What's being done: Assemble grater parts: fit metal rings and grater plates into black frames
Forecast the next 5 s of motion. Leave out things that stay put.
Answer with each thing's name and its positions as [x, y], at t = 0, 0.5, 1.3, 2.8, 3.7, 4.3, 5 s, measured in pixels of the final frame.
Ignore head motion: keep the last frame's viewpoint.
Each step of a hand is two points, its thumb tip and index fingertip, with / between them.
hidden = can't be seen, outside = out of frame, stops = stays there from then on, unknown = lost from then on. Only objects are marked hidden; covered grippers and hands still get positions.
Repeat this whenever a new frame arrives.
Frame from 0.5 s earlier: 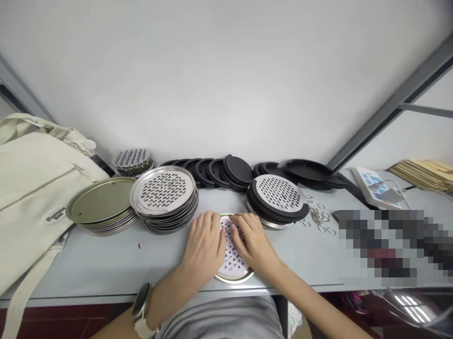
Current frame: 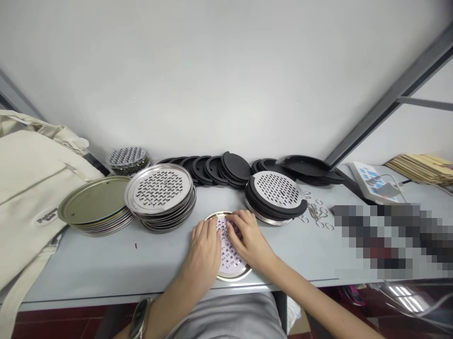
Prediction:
left hand: [217, 234]/[222, 220] [218, 233]/[222, 223] [216, 234]/[221, 225] [210, 237]/[221, 228] [212, 235]/[221, 220] [208, 237]/[218, 230] [207, 235]/[217, 228]
right hand: [229, 224]/[223, 222] [228, 226]/[221, 222] [225, 229]/[218, 222] [224, 233]/[214, 225] [226, 231]/[220, 222] stops

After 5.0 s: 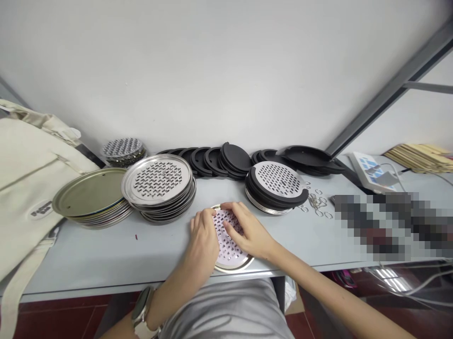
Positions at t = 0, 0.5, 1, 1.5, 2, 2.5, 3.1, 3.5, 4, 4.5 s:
left hand: [208, 225]/[218, 218] [212, 221]/[218, 211] [216, 221]/[221, 218] [216, 222]/[220, 222] [216, 222]/[220, 223] [216, 222]/[220, 224] [218, 226]/[220, 221] [217, 226]/[221, 221] [217, 226]/[222, 213] [206, 228]/[219, 214]
right hand: [227, 223]/[221, 212] [229, 220]/[219, 208] [229, 217]/[218, 213] [228, 221]/[219, 215] [227, 221]/[221, 217] [228, 220]/[220, 218] [229, 218]/[218, 214] [235, 210]/[226, 216] [259, 229]/[247, 222] [246, 260]/[230, 239]

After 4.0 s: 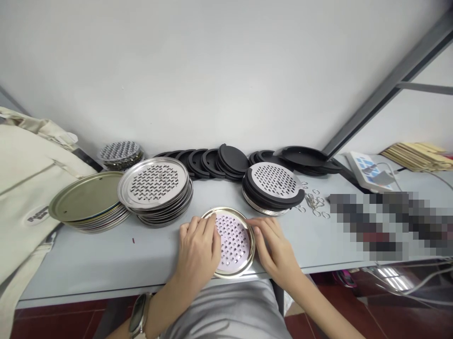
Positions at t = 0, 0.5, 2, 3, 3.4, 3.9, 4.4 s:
gold-rimmed metal tray with grater insert: [228, 242] [229, 241] [229, 240] [226, 240] [225, 237] [230, 251] [232, 256]
left hand: [214, 229]/[219, 216] [203, 231]/[216, 216] [201, 233]/[208, 213] [219, 242]/[206, 211] [218, 240]/[206, 211] [222, 240]/[216, 217] [217, 232]/[221, 223]
right hand: [255, 231]/[243, 224] [243, 262]/[227, 242] [244, 272]/[223, 253] [235, 260]/[253, 211] [235, 255]/[252, 209] [237, 235]/[243, 210] [237, 236]/[238, 229]

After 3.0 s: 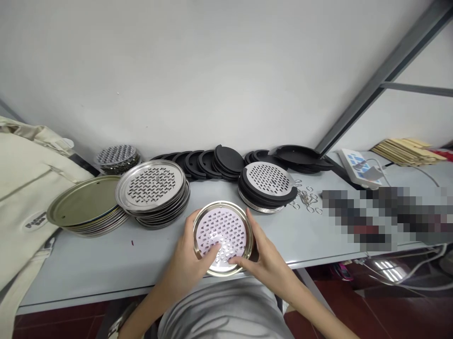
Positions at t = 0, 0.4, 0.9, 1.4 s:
gold-rimmed metal tray with grater insert: [222, 238] [222, 236] [227, 249] [228, 254]
left hand: [216, 240]/[203, 211] [215, 239]/[203, 211] [219, 239]/[213, 217] [214, 231]/[218, 222]
right hand: [232, 258]/[249, 209] [232, 253]/[248, 208] [233, 233]/[238, 209] [233, 234]/[234, 228]

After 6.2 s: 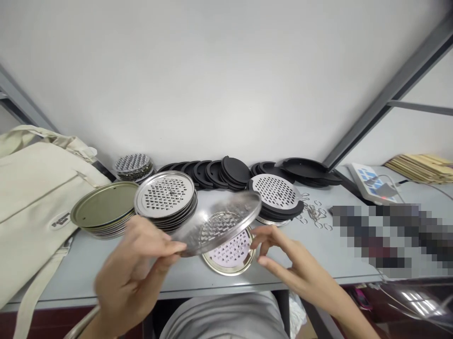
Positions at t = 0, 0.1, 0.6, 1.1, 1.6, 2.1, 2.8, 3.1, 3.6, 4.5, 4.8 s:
silver perforated grater plate: [216, 226] [231, 236] [231, 242] [228, 241] [226, 241] [229, 243] [231, 241] [233, 253] [236, 265] [227, 231] [227, 229]
left hand: [176, 245]/[180, 247] [189, 237]/[192, 240] [203, 229]/[206, 225] [204, 235]/[206, 229] [206, 237]/[205, 228] [213, 237]/[212, 230] [211, 241]/[209, 233] [207, 251]/[213, 242] [208, 259]/[217, 245] [219, 242]/[220, 238] [217, 241]/[220, 237]
right hand: [262, 256]/[252, 240] [264, 247]/[254, 233] [253, 229]/[249, 220] [250, 230]/[245, 217] [247, 230]/[243, 218] [249, 231]/[244, 218] [255, 240]/[255, 242] [257, 253]/[252, 241] [262, 268]/[254, 245] [250, 246]/[238, 256] [249, 246]/[237, 258]

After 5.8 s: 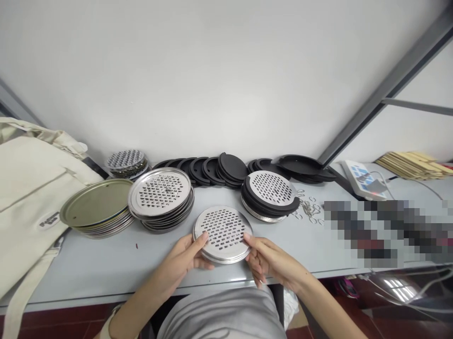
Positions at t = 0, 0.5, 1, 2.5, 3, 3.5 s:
silver perforated grater plate: [222, 233] [223, 227] [223, 228] [223, 228] [223, 228] [229, 225]
black round plastic frame: [299, 165] [299, 165] [299, 165] [214, 268] [206, 274] [206, 283]
left hand: [210, 233]/[217, 235] [217, 246]/[196, 220] [211, 240]/[200, 219] [178, 219]/[200, 238] [187, 234]/[185, 249] [190, 244]/[186, 259]
right hand: [245, 233]/[250, 262] [281, 244]/[284, 261] [321, 183]/[319, 193] [266, 262]/[250, 263] [257, 236]/[270, 253] [252, 226]/[257, 232]

